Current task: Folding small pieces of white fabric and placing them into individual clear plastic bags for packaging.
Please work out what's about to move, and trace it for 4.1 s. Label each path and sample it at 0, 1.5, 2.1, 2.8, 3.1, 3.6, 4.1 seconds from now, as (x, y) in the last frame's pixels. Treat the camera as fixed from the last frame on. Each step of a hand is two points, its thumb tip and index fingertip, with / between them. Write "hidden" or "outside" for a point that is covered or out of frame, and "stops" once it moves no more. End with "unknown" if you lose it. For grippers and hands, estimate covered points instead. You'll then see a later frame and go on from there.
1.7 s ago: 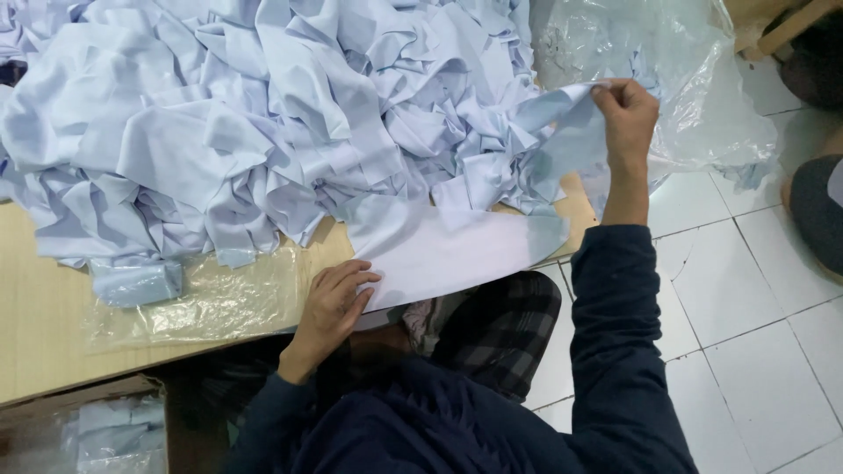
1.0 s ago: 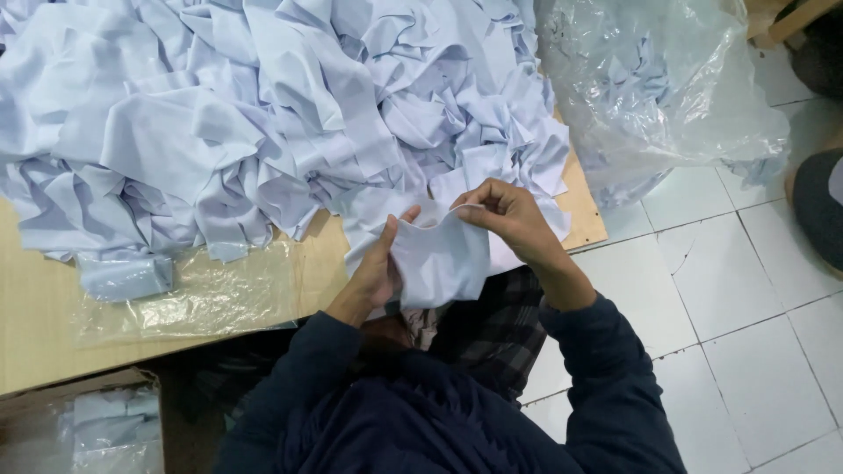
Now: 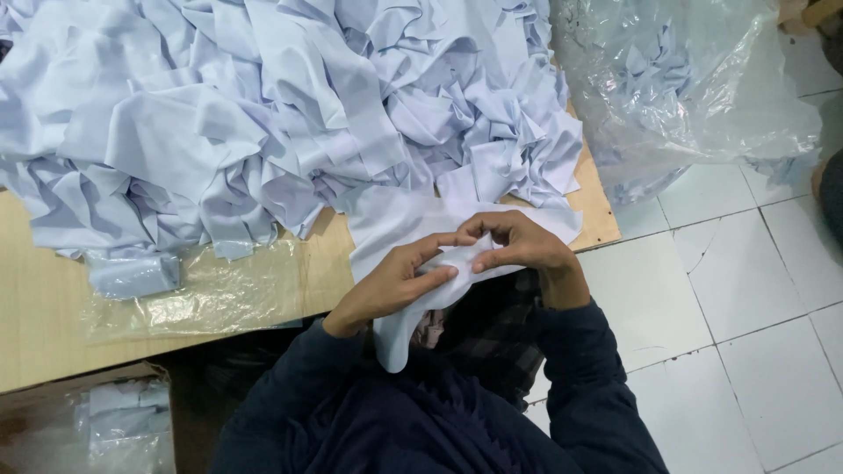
white fabric piece: (428, 290) (454, 204) (454, 209) (451, 207) (449, 207) (456, 208) (415, 218)
white fabric piece: (408, 224) (408, 224) (408, 224) (424, 273) (423, 273) (423, 272) (414, 240)
left hand: (452, 269)/(474, 237) (352, 225)/(337, 223) (357, 235)/(344, 238) (352, 238)/(339, 226) (350, 239)/(340, 228) (375, 247)/(374, 232) (365, 237)/(378, 228)
right hand: (473, 272)/(461, 245) (573, 179)/(579, 174) (562, 234)/(571, 239) (536, 228)/(548, 233) (540, 224)/(545, 228) (536, 222)/(546, 226) (384, 259)/(390, 258)

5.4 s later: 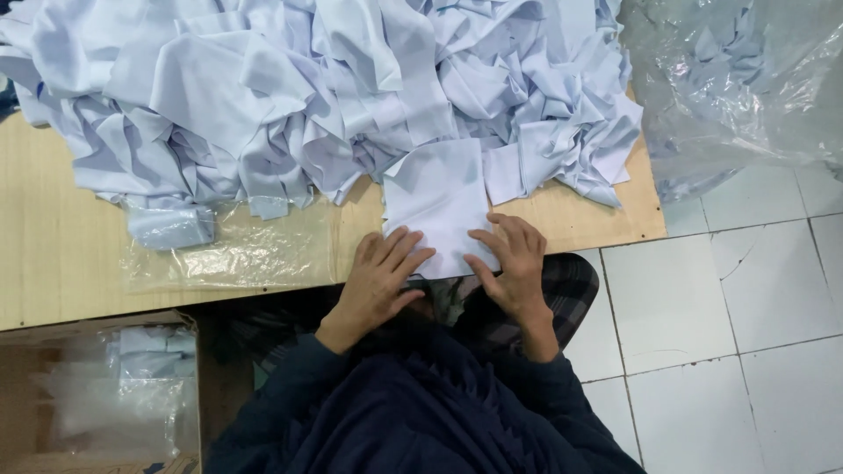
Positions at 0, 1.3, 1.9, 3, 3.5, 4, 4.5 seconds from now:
white fabric piece: (439, 208) (454, 228) (452, 214) (444, 227) (444, 234) (449, 240) (459, 205)
white fabric piece: (439, 221) (454, 234) (452, 214) hidden hidden hidden hidden
left hand: (424, 291)/(434, 249) (413, 241)/(418, 229) (408, 194)/(406, 182) (439, 272)/(434, 246) (413, 215)/(388, 198) (413, 225)/(411, 204) (408, 211)/(417, 201)
right hand: (462, 253)/(468, 230) (513, 238)/(514, 237) (495, 199)/(502, 197) (468, 270)/(471, 248) (478, 226)/(505, 208) (486, 236)/(493, 204) (510, 223)/(507, 214)

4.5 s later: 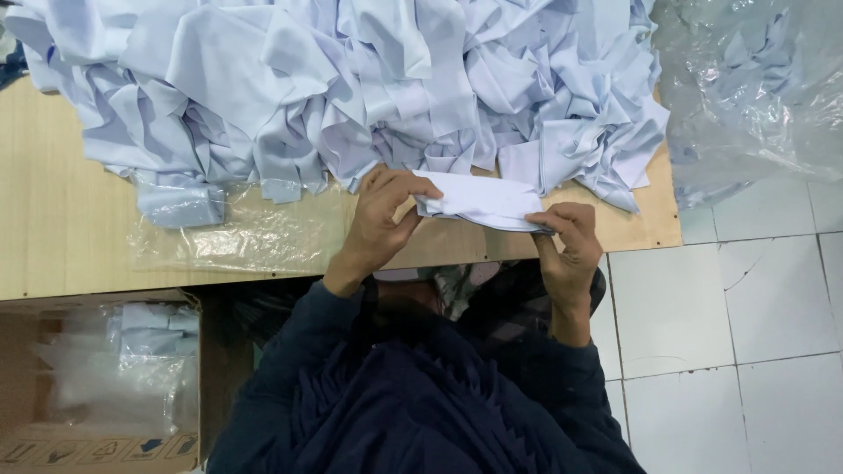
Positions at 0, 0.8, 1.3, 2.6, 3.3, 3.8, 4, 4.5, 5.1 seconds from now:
white fabric piece: (479, 200) (456, 237) (456, 231) (446, 220) (436, 226) (425, 230) (423, 230) (444, 229) (492, 225)
left hand: (427, 203)/(438, 194) (425, 271)/(425, 262) (425, 254)/(427, 247) (431, 234)/(438, 224) (459, 275)/(460, 259) (431, 274)/(432, 257) (432, 277)/(432, 261) (442, 286)/(441, 258) (468, 282)/(483, 251)
right hand: (530, 221)/(528, 212) (501, 261)/(498, 255) (507, 236)/(506, 231) (477, 247)/(490, 232) (478, 251)/(475, 240) (455, 263)/(452, 251) (443, 242)/(440, 228) (441, 207)/(450, 201) (483, 203)/(500, 196)

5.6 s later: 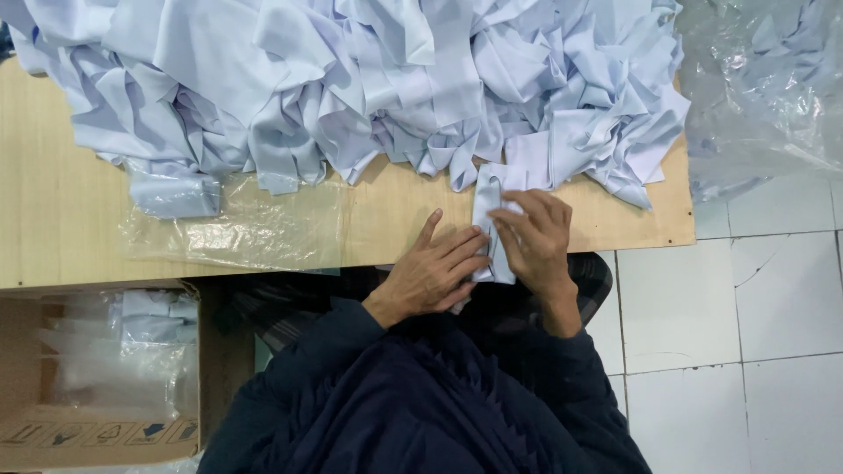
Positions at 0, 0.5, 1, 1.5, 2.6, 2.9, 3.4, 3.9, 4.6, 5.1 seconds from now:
white fabric piece: (493, 224) (499, 220) (500, 216) (500, 213) (502, 207) (504, 207) (506, 208) (505, 218) (512, 219) (511, 223)
left hand: (476, 281)/(487, 257) (478, 276)/(485, 259) (489, 266)/(487, 242) (489, 243)/(492, 228) (480, 199)/(475, 180) (486, 194)/(493, 172) (491, 203)/(509, 185) (484, 224)/(507, 203) (499, 237)/(507, 203) (498, 223)/(507, 206)
right hand: (491, 218)/(491, 209) (478, 305)/(483, 235) (494, 256)/(494, 254) (493, 247)/(495, 245) (504, 225)/(497, 218) (504, 229)/(489, 222) (506, 231)/(493, 224) (495, 256)/(491, 233) (509, 232)/(506, 218) (508, 222)/(515, 213)

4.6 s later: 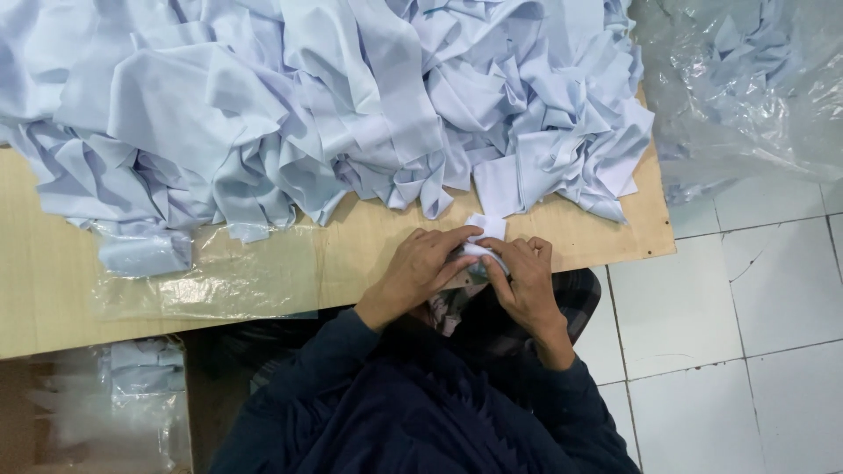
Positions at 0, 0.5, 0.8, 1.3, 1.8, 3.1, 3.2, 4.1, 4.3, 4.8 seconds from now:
white fabric piece: (485, 242) (484, 247) (484, 245) (484, 249) (479, 260) (464, 231) (464, 229) (462, 229) (466, 227) (469, 226)
left hand: (474, 262)/(478, 227) (470, 248)/(477, 231) (476, 245)/(477, 231) (475, 247)/(466, 227) (469, 269)/(472, 245) (449, 245)/(456, 225) (450, 247)/(456, 222) (452, 243)/(453, 226) (453, 240)/(455, 225) (446, 246)/(453, 235)
right hand: (483, 256)/(479, 242) (482, 245)/(489, 235) (481, 241)/(489, 236) (485, 245)/(501, 221) (474, 271)/(481, 231) (460, 242)/(465, 223) (460, 239)/(464, 221) (466, 232)/(465, 219) (474, 229)/(466, 221) (476, 246)/(464, 237)

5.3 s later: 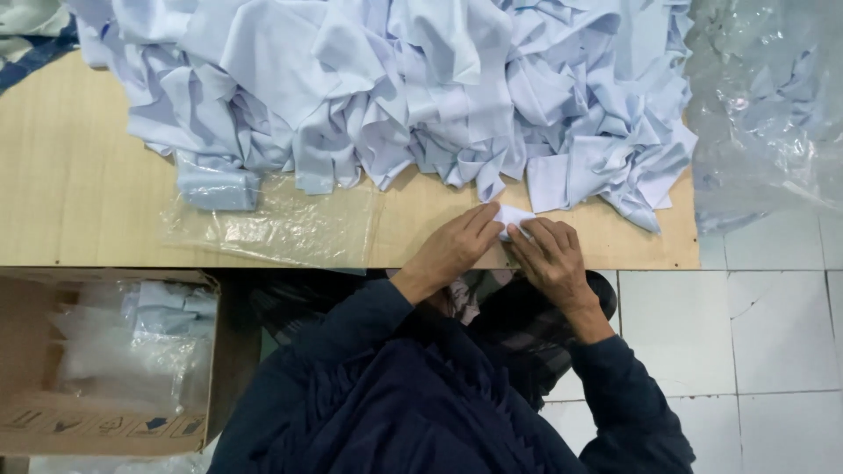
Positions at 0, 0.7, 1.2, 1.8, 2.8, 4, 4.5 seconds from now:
white fabric piece: (514, 221) (446, 231) (402, 225) (367, 227) (286, 213) (252, 219) (235, 225)
small clear plastic bag: (270, 219) (270, 219) (251, 217) (233, 222) (246, 213) (253, 227) (243, 232)
left hand: (501, 231)/(495, 223) (445, 237)/(440, 219) (359, 235)/(341, 221) (334, 213)/(328, 211) (323, 213)/(315, 198) (255, 202)/(216, 172) (245, 215)/(198, 186)
right hand: (511, 238)/(507, 226) (458, 234)/(450, 219) (422, 228)/(419, 205) (379, 224)/(380, 208) (314, 209)/(319, 204) (272, 246)/(267, 217) (270, 248)/(270, 238)

